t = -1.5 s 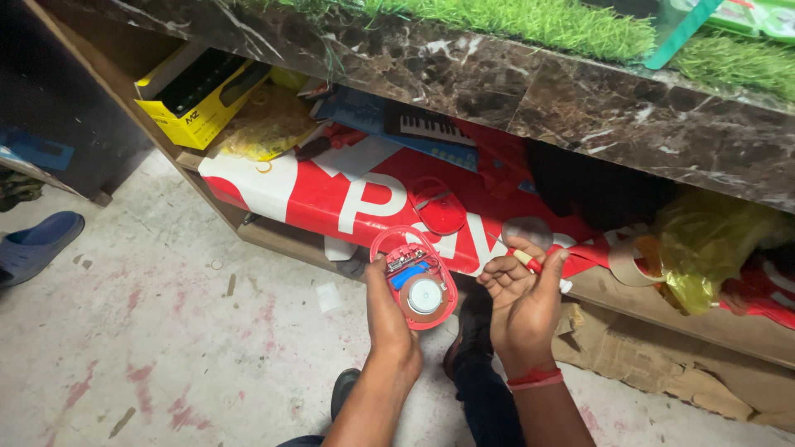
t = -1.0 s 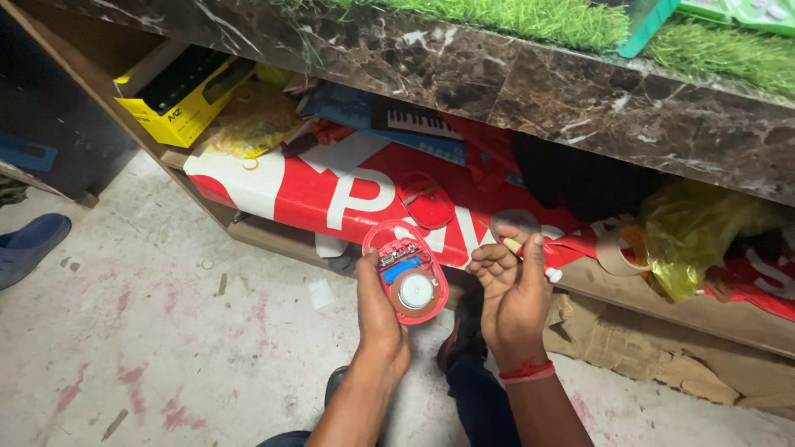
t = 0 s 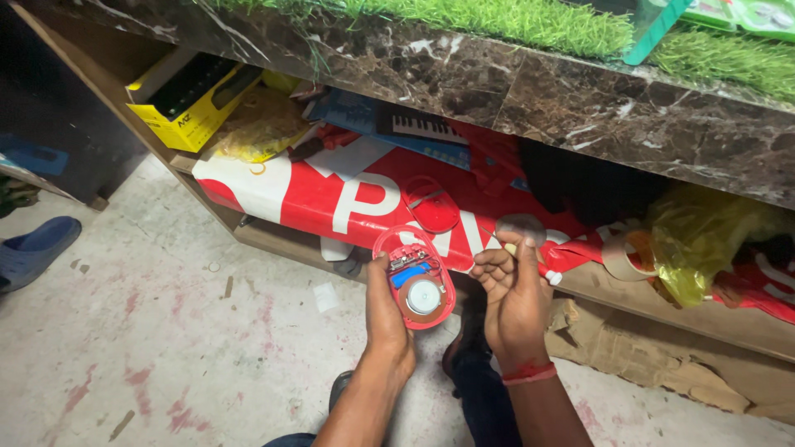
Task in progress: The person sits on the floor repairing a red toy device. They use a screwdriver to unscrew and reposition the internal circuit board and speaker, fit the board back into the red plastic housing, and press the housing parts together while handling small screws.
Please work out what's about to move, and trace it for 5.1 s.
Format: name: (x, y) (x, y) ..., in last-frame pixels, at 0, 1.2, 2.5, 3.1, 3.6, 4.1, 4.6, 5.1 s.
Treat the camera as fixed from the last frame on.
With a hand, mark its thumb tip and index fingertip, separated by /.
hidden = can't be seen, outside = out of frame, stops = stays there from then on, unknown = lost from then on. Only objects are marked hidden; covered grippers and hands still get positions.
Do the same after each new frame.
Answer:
red oval speaker housing with electronics: (414, 278) hidden (441, 284) (438, 284) (437, 290) (435, 291) (436, 293) (432, 288)
red screwdriver with white cap: (523, 257) (536, 263) (493, 262) (487, 267) (489, 274) (484, 277) (482, 276) (491, 273)
right hand: (532, 245)/(502, 238) (520, 246)/(507, 237) (469, 247)/(466, 241) (468, 257)/(465, 243) (462, 268)/(458, 251) (456, 267)/(454, 255) (459, 269)/(456, 256) (472, 266)/(463, 251)

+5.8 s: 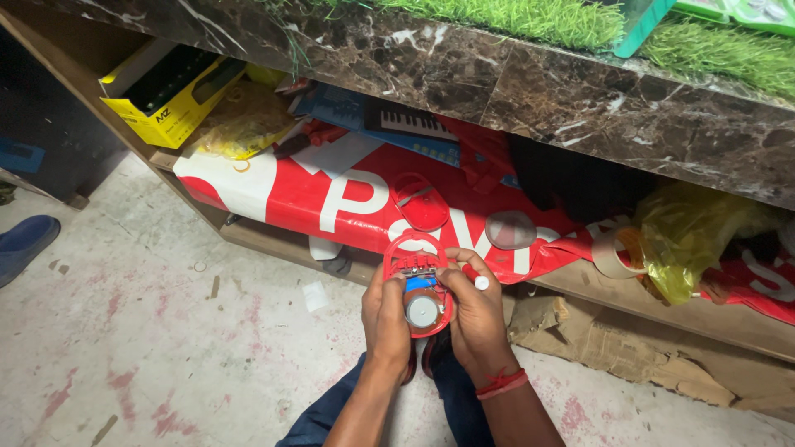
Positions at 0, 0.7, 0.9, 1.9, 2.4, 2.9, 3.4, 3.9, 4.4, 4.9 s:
red oval speaker housing with electronics: (417, 284) (428, 285) (430, 283) (429, 282) (429, 283) (428, 278) (427, 267) stops
left hand: (397, 275)/(416, 258) (401, 283)/(418, 264) (403, 283)/(423, 263) (408, 283)/(425, 261) (407, 285)/(425, 261) (406, 283)/(418, 269) (420, 286)/(424, 247) stops
right hand: (444, 269)/(447, 251) (454, 266)/(455, 252) (463, 265)/(460, 250) (462, 269)/(461, 248) (463, 270)/(461, 249) (469, 263)/(463, 253) (465, 284)/(464, 246) stops

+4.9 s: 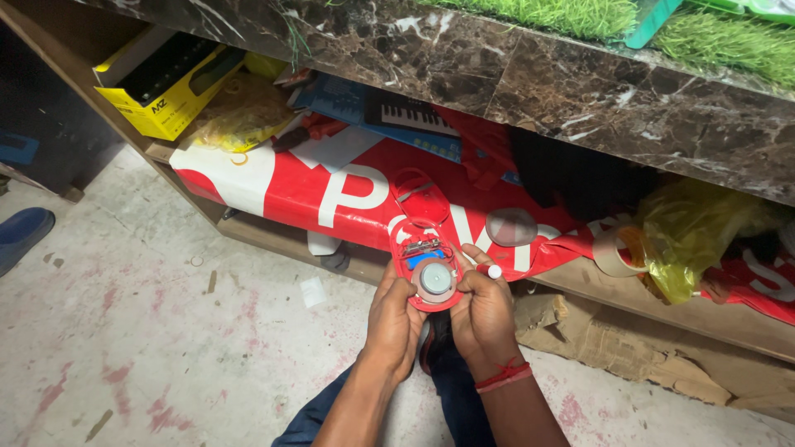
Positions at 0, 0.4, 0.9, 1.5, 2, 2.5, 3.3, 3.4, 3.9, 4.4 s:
red oval speaker housing with electronics: (426, 264) (426, 263) (426, 264) (425, 265) (424, 264) (418, 260) (410, 255) (406, 256) (403, 257) (404, 264)
red screwdriver with white cap: (482, 267) (482, 267) (482, 268) (481, 267) (481, 267) (473, 262) (466, 263) (463, 264) (462, 268) (515, 271)
left hand: (414, 285)/(420, 241) (413, 284)/(421, 241) (414, 283)/(418, 240) (413, 282)/(419, 241) (412, 277)/(419, 240) (422, 285)/(415, 242) (412, 277)/(404, 239) (409, 276)/(398, 238) (405, 275)/(398, 241) (395, 271)/(402, 250)
right hand: (462, 280)/(464, 243) (462, 281)/(463, 243) (461, 282)/(463, 244) (460, 282)/(462, 244) (461, 280)/(462, 243) (453, 284)/(455, 237) (438, 287)/(450, 233) (434, 285)/(448, 234) (430, 284)/(446, 243) (514, 252)/(492, 234)

